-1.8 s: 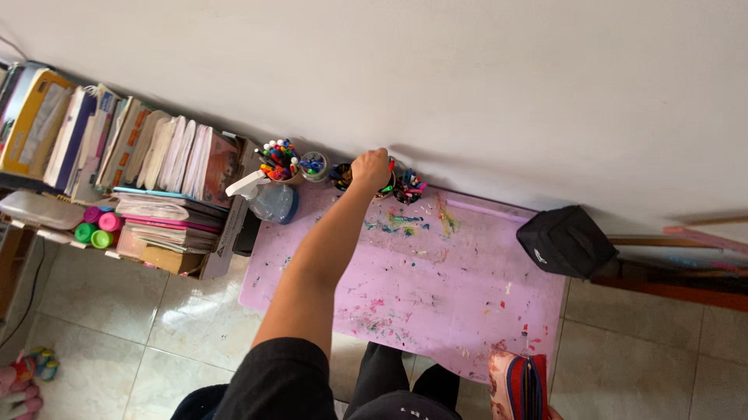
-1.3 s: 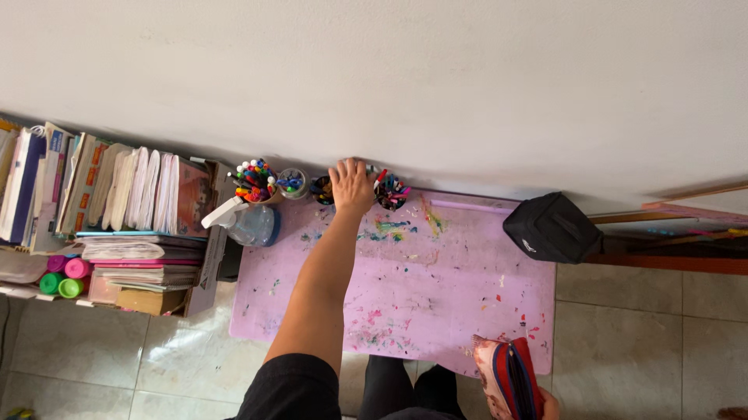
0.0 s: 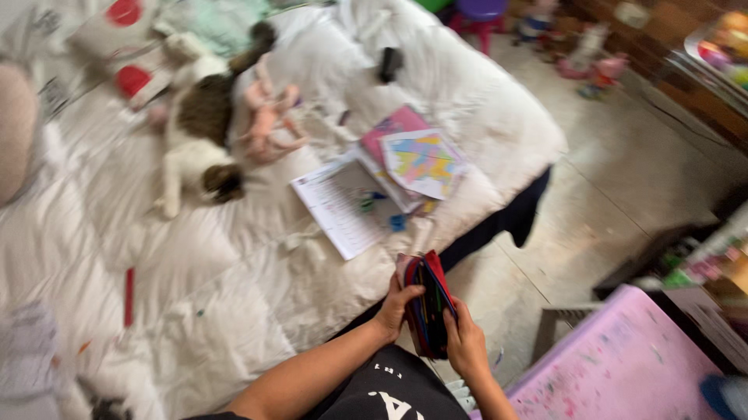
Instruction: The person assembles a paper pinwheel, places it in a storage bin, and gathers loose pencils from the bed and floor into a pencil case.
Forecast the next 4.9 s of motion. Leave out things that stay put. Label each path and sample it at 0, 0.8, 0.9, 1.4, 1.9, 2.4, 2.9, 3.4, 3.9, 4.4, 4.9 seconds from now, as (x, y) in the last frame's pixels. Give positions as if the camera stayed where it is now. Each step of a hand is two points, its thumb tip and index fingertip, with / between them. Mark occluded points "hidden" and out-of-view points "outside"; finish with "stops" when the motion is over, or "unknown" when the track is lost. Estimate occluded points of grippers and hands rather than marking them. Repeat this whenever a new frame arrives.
red and pink zippered pencil case: (425, 303) (305, 280) (309, 279) (307, 272) (314, 285) (290, 285) (292, 286) (286, 289) (293, 282) stops
black pencil: hidden hidden hidden hidden hidden hidden hidden hidden (264, 239) (249, 275) (235, 309)
left hand: (423, 292)/(416, 267) (270, 292)/(265, 286) (277, 280)/(271, 275) (292, 280)/(282, 262) (283, 283)/(273, 269) (268, 268)/(274, 263) (268, 272)/(273, 268) (290, 264)/(291, 253) (239, 217)/(249, 220) (221, 229)/(231, 234) (282, 283)/(278, 281)
right hand: (446, 310)/(450, 297) (322, 270)/(317, 260) (324, 270)/(321, 259) (322, 279)/(312, 275) (306, 293)/(320, 286) (299, 292)/(300, 278) (300, 289)/(306, 276) (305, 284)/(308, 277) (297, 289)/(303, 277) (301, 284)/(303, 274) (312, 281)/(316, 269)

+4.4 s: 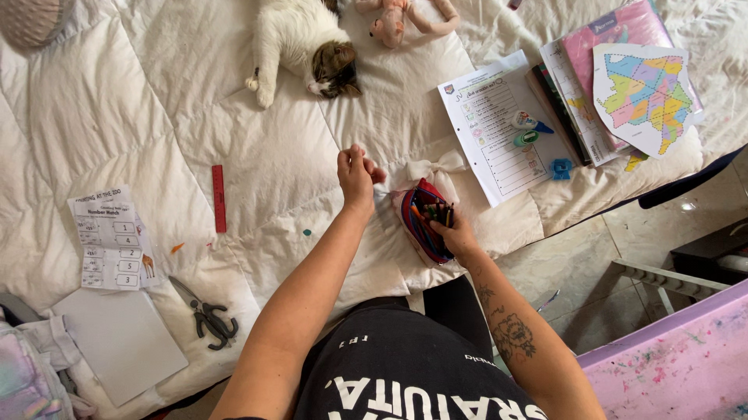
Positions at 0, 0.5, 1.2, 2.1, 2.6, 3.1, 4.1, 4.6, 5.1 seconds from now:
red and pink zippered pencil case: (425, 222) (427, 223) (429, 221) (429, 223) (429, 223) (430, 225) (413, 212) stops
black pencil: (384, 209) (356, 240) (361, 245) hidden hidden (354, 239) (349, 236) (347, 235) (334, 248)
bunch of colored pencils with blue, orange and green: (442, 216) (453, 218) (451, 214) (452, 216) (452, 218) (460, 222) (411, 210) (407, 210) (403, 211)
left hand: (359, 146)/(366, 154) (413, 220)/(406, 216) (414, 219)/(416, 207) (409, 190)/(405, 191) (418, 199)/(411, 201) (410, 226)/(411, 206) (385, 223)/(389, 198) (387, 213)/(391, 214) (380, 227)/(382, 227)
right hand: (431, 224)/(431, 212) (444, 223)/(447, 209) (437, 228)/(444, 220) (439, 230)/(445, 217) (439, 231)/(448, 216) (445, 231)/(445, 214) (410, 220)/(424, 207) (409, 232)/(421, 194) (411, 225)/(418, 205)

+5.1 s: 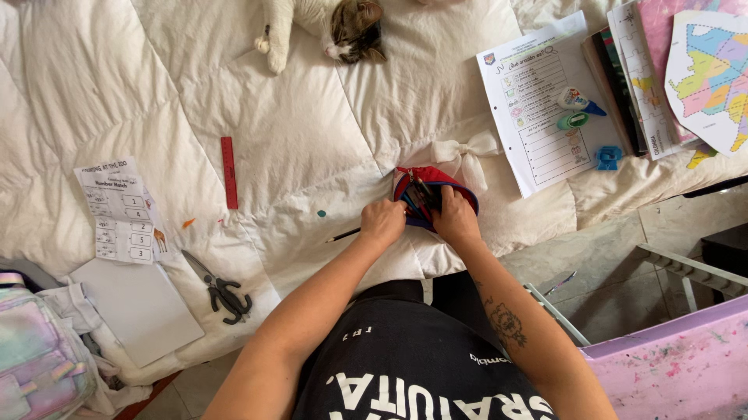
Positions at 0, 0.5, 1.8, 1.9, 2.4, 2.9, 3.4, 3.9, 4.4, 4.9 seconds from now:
black pencil: (349, 232) hidden hidden hidden hidden (357, 210) (355, 213) (354, 248) stops
bunch of colored pencils with blue, orange and green: (425, 196) (424, 200) (441, 192) (440, 194) (435, 189) (429, 200) (495, 199) (475, 224) (452, 248) (455, 278)
left hand: (400, 212)/(401, 212) (406, 212)/(409, 208) (432, 200)/(422, 200) (428, 196)/(419, 196) (420, 189)/(413, 188) (415, 189)/(422, 166) (412, 191)/(418, 170) (373, 199)/(372, 193) (420, 207)/(426, 200) (445, 248)/(454, 237)
right hand: (434, 212)/(443, 191) (423, 218)/(442, 192) (448, 208)/(452, 183) (448, 209)/(453, 185) (439, 202)/(448, 179) (435, 210)/(440, 194) (482, 184)/(491, 178) (476, 202)/(479, 180) (453, 234)/(448, 206) (458, 266)/(452, 249)

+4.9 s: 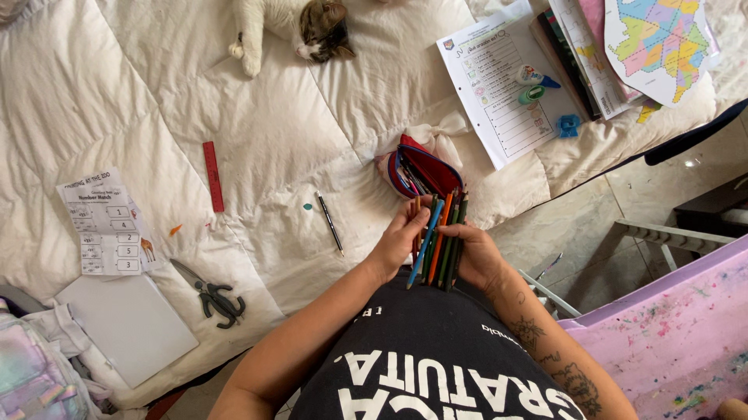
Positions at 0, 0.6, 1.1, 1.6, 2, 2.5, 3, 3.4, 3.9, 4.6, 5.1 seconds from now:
bunch of colored pencils with blue, orange and green: (438, 240) (459, 241) (444, 231) (460, 217) (466, 219) (469, 218) (470, 218) (467, 213) (456, 181) (448, 192) (430, 223)
bunch of colored pencils with pink, navy and orange: hidden hidden hidden hidden hidden hidden (415, 182) (407, 182) (401, 187) (378, 175) (356, 188)
left hand: (425, 211)/(433, 204) (436, 198)/(439, 196) (406, 199)/(425, 184) (402, 191)/(411, 178) (404, 183)/(406, 176) (406, 193)/(414, 176) (403, 182)/(409, 174) (395, 183)/(403, 178) (395, 187)/(407, 181) (383, 156)/(383, 156) (355, 166)/(363, 175)
right hand: (439, 226)/(432, 213) (447, 242)/(447, 229) (444, 240)/(449, 215) (452, 216)/(438, 190) (458, 220)/(444, 193) (462, 218)/(449, 185) (463, 221)/(447, 189) (464, 219)/(453, 182) (440, 186)/(453, 178) (435, 178)/(437, 170) (412, 208)/(410, 209)

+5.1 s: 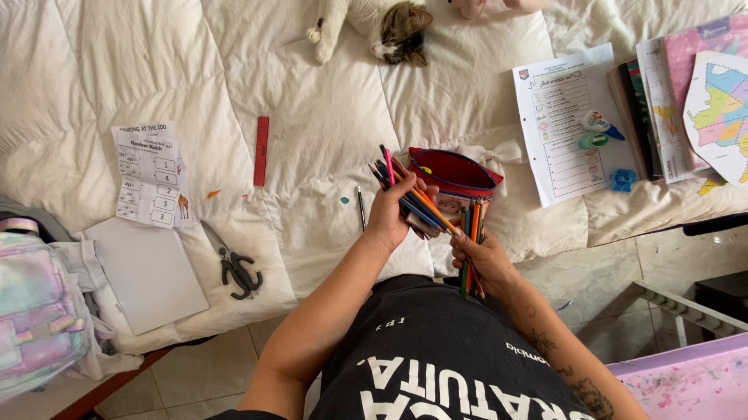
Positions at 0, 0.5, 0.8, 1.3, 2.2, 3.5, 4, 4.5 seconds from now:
bunch of colored pencils with blue, orange and green: (472, 247) (461, 253) (456, 256) (400, 207) (452, 217) (414, 218) (423, 219) (418, 224)
bunch of colored pencils with pink, navy and orange: (410, 197) (384, 199) (332, 210) (325, 282) (428, 227) (404, 217) (415, 222) (410, 226)
small gray eraser: hidden (423, 227) (427, 238) (360, 210) stops
left hand: (415, 176)/(420, 186) (374, 177)/(377, 181) (314, 195)/(325, 199) (311, 265)/(316, 266) (430, 209)/(432, 210) (412, 201)/(414, 196) (415, 200)/(413, 198) (410, 205)/(408, 204)
right hand: (458, 228)/(454, 228) (439, 236)/(445, 234) (434, 237)/(434, 238) (398, 216)/(401, 194) (437, 216)/(442, 214) (414, 215)/(418, 184) (453, 175)/(458, 172) (531, 125)/(525, 131)

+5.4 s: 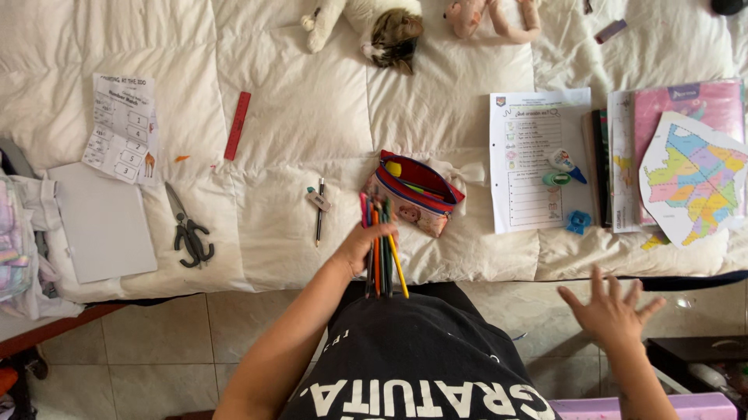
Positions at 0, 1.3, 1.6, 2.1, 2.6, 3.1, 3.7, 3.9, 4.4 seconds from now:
red and pink zippered pencil case: (414, 192) (411, 192) (413, 194) (431, 187) (422, 191) (419, 192) (420, 180) stops
bunch of colored pencils with blue, orange and green: (385, 245) (366, 223) (362, 226) (408, 207) (378, 214) (369, 211) (378, 197) (378, 200) (381, 234)
bunch of colored pencils with pink, navy and orange: (378, 245) (360, 223) (356, 227) (405, 205) (376, 214) (367, 212) (373, 198) (373, 200) (376, 234)
bunch of mostly green and blue pencils: hidden hidden hidden hidden (414, 181) (407, 189) (462, 153) (457, 162) (408, 231)
left hand: (390, 222)/(390, 218) (372, 209)/(368, 208) (370, 213)/(364, 211) (418, 204)/(412, 180) (389, 224)/(391, 197) (376, 223)/(380, 201) (388, 192)/(383, 177) (389, 188)/(385, 186) (394, 221)/(390, 219)
right hand: (560, 286)/(597, 258) (405, 215)/(406, 185) (410, 209)/(412, 191) (428, 202)/(428, 188) (422, 203)/(416, 181) (413, 204)/(418, 184) (446, 152)/(445, 151) (438, 159)/(433, 156) (398, 229)/(394, 221)

